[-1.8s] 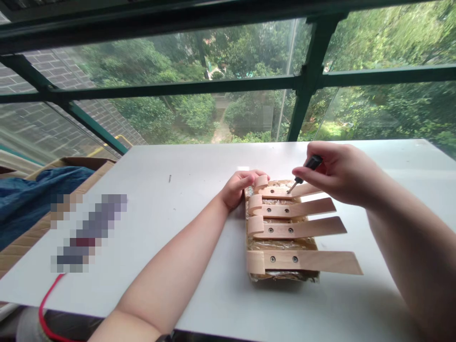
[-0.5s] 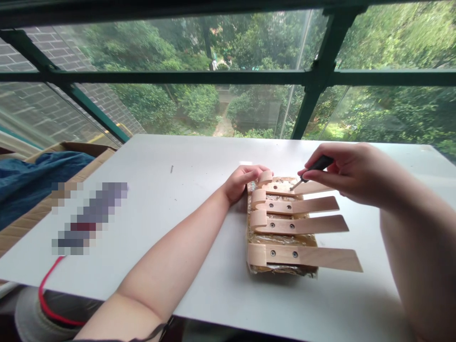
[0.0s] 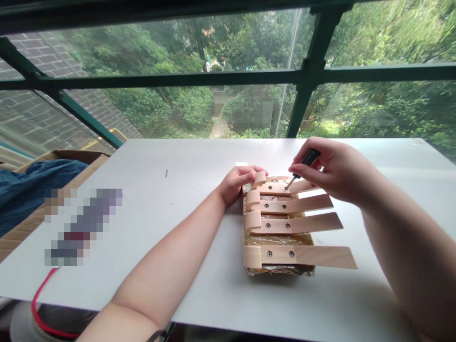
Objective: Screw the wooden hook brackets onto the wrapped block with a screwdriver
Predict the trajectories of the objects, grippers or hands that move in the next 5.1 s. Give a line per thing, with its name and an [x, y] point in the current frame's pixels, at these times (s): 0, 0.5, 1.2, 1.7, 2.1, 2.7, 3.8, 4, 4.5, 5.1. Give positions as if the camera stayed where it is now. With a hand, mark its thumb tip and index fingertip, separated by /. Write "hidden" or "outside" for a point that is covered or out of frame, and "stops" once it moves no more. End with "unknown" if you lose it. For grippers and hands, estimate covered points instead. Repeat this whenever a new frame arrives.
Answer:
black-handled screwdriver: [302, 167] [302, 173] [305, 168] [303, 160] [294, 168] [288, 173] [293, 174] [303, 167] [362, 143] [380, 145]
small metal screw: [167, 173] [167, 173] [167, 173] [167, 173] [167, 173] [167, 173] hidden hidden [282, 172] hidden
left hand: [256, 174]/[259, 185] [257, 173]/[264, 184] [257, 172]/[263, 184] [258, 174]/[262, 184] [257, 174]/[260, 186] [213, 155]/[214, 157] [196, 163]/[195, 165] [247, 158]/[243, 156] [282, 168]/[280, 164] [275, 184]/[274, 179]
right hand: [293, 170]/[300, 168] [311, 179]/[296, 175] [296, 171]/[319, 170] [298, 163]/[306, 161] [288, 171]/[298, 170] [282, 176]/[292, 177] [289, 181]/[293, 179] [298, 174]/[300, 172] [356, 150]/[354, 151] [372, 152]/[372, 152]

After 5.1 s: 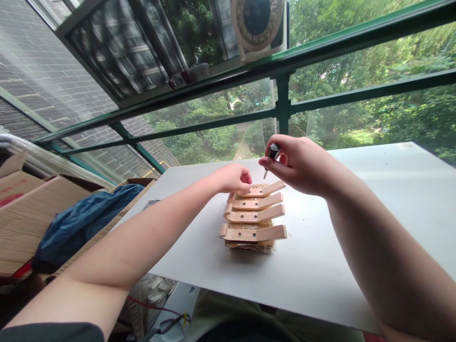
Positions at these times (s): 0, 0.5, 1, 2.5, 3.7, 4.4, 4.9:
black-handled screwdriver: [271, 159] [269, 160] [258, 172] [255, 180] [252, 174] [247, 169] [255, 169]
left hand: [249, 189]/[250, 186] [248, 192]/[249, 191] [248, 193]/[250, 187] [251, 194]/[249, 188] [230, 180]/[227, 176] [233, 181]/[232, 178] [233, 180]/[233, 179]
right hand: [263, 162]/[272, 162] [260, 165]/[269, 165] [257, 171]/[257, 169] [255, 185]/[256, 181] [252, 178]/[249, 172] [247, 173]/[245, 171] [258, 171]/[252, 168]

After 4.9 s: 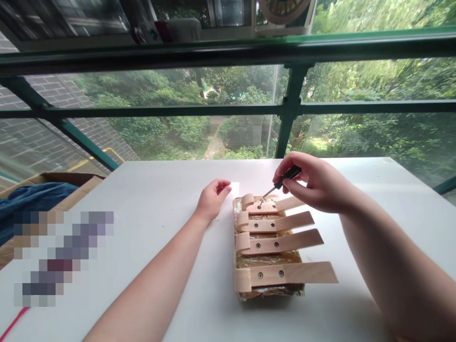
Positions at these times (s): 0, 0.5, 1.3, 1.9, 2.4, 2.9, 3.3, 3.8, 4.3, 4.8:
black-handled screwdriver: [281, 181] [279, 186] [273, 186] [275, 187] [272, 188] [273, 185] [274, 187] [270, 188] [273, 186] [270, 184]
left hand: [232, 187]/[229, 185] [232, 188]/[230, 188] [233, 196]/[232, 191] [236, 194]/[233, 190] [235, 192]/[232, 188] [235, 193]/[233, 188] [229, 184]/[237, 184] [264, 201]/[268, 199] [271, 199]/[269, 197] [267, 198]/[269, 197]
right hand: [286, 183]/[279, 179] [285, 187]/[279, 184] [280, 189]/[270, 183] [268, 188]/[274, 184] [269, 188]/[270, 185] [272, 185]/[272, 182] [272, 187]/[271, 185] [271, 187]/[271, 185] [274, 185]/[273, 181] [276, 181]/[269, 174]

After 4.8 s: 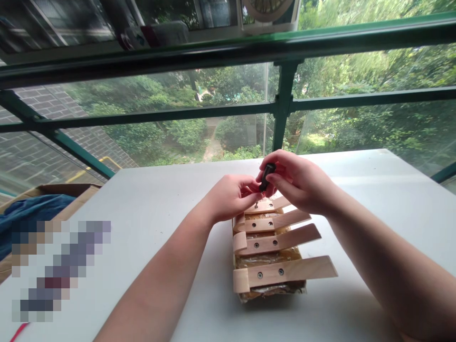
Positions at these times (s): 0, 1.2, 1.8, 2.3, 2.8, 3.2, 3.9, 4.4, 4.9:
left hand: [263, 196]/[265, 196] [260, 200]/[265, 201] [258, 201]/[263, 203] [258, 200]/[264, 204] [264, 197]/[264, 193] [265, 198]/[266, 192] [265, 196]/[269, 195] [269, 195]/[265, 189] [266, 192]/[265, 185]
right hand: [270, 180]/[262, 173] [263, 181]/[267, 180] [262, 181]/[266, 181] [261, 179]/[267, 179] [259, 182]/[267, 182] [275, 180]/[258, 170] [269, 181]/[269, 174] [268, 184]/[261, 170] [276, 178]/[258, 171]

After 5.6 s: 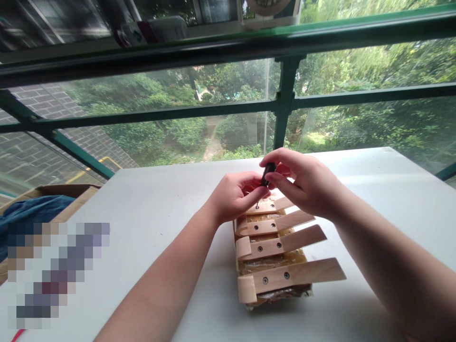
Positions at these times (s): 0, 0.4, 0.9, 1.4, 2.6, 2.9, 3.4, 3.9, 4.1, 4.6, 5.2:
left hand: [270, 193]/[273, 186] [269, 192]/[273, 187] [272, 196]/[267, 186] [270, 194]/[270, 187] [269, 193]/[271, 184] [271, 194]/[264, 183] [270, 192]/[269, 185] [270, 192]/[269, 187] [269, 190]/[272, 193] [271, 195]/[266, 187] [268, 191]/[272, 191]
right hand: [272, 177]/[263, 170] [269, 176]/[267, 172] [264, 178]/[269, 175] [279, 175]/[265, 168] [273, 177]/[276, 175] [276, 178]/[277, 176] [276, 179]/[275, 177] [277, 179]/[274, 176] [278, 178]/[276, 176] [275, 181]/[271, 177] [277, 179]/[263, 173]

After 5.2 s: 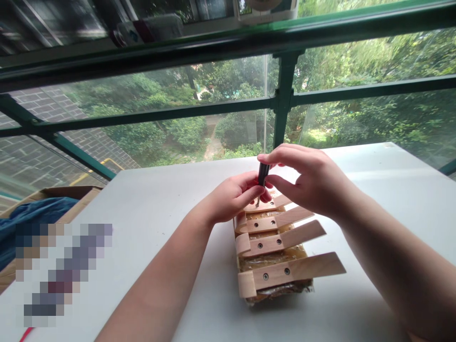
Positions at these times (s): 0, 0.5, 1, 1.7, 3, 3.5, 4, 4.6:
right hand: [276, 177]/[262, 170] [272, 175]/[262, 167] [273, 177]/[265, 171] [274, 177]/[267, 170] [268, 178]/[256, 158] [270, 175]/[255, 160] [270, 177]/[257, 164] [271, 176]/[261, 167]

